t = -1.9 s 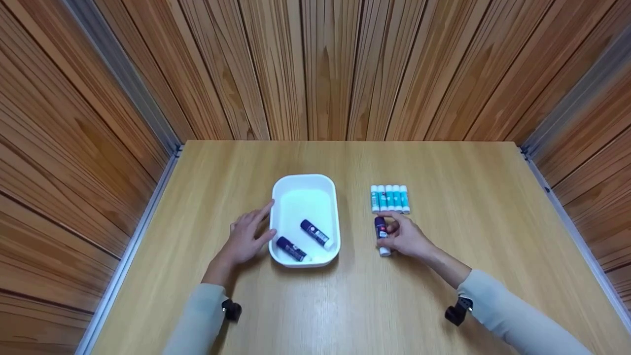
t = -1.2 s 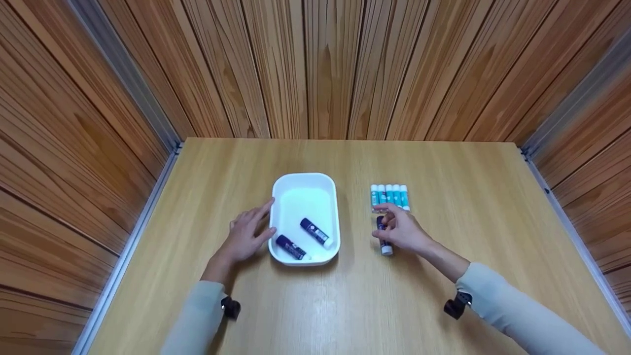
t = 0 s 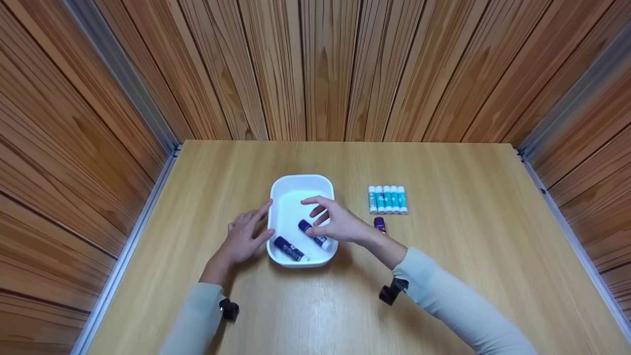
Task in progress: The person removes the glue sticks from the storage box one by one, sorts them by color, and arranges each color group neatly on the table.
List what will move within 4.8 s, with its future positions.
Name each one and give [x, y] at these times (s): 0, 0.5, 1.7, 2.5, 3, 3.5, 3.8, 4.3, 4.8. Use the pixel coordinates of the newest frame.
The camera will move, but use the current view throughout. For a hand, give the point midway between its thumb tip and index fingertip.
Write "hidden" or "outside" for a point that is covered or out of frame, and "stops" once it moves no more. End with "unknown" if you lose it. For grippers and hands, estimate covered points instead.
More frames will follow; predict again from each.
purple glue stick: [291, 250] [291, 250] [291, 253] [295, 257] [298, 254] [302, 246] [308, 242] [324, 238] [344, 234]
right hand: [308, 218] [294, 232] [292, 251] [295, 257] [295, 252] [300, 245] [305, 242] [321, 237] [342, 232]

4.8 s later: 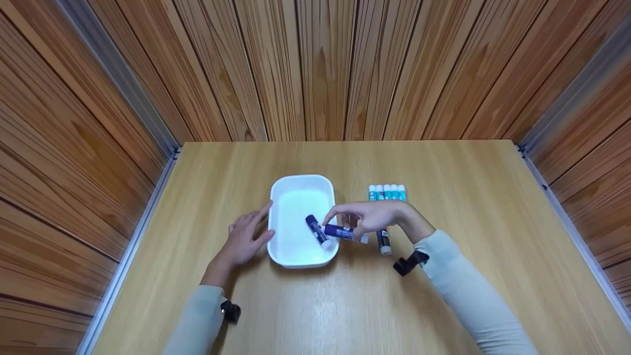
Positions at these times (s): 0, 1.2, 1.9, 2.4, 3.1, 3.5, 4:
purple glue stick: [345, 234] [392, 227] [397, 234] stops
right hand: [343, 232] [391, 222] [397, 227] [398, 229] [397, 227] [395, 227] [396, 218]

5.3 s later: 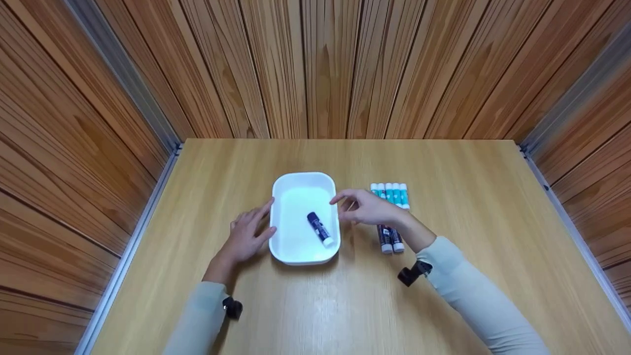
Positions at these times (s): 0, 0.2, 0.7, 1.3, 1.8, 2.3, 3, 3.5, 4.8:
purple glue stick: [319, 229] [319, 229] [319, 229] [319, 229] [301, 241] [291, 245] [290, 244] [292, 245] [314, 221]
right hand: [338, 212] [329, 214] [308, 217] [298, 219] [298, 220] [291, 233] [290, 244] [290, 246] [310, 216]

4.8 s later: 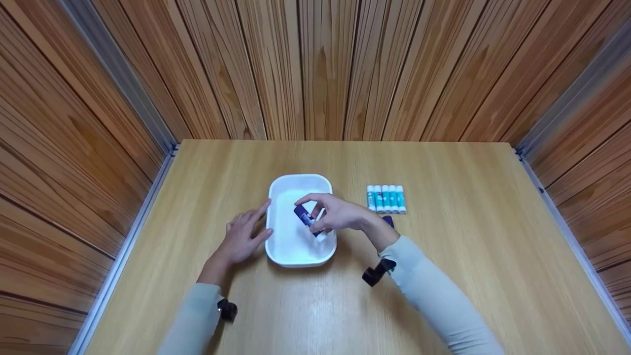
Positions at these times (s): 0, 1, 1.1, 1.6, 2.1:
purple glue stick: [311, 223] [358, 216] [363, 216] [390, 222] [402, 226]
right hand: [306, 218] [355, 210] [360, 210] [386, 214] [401, 217]

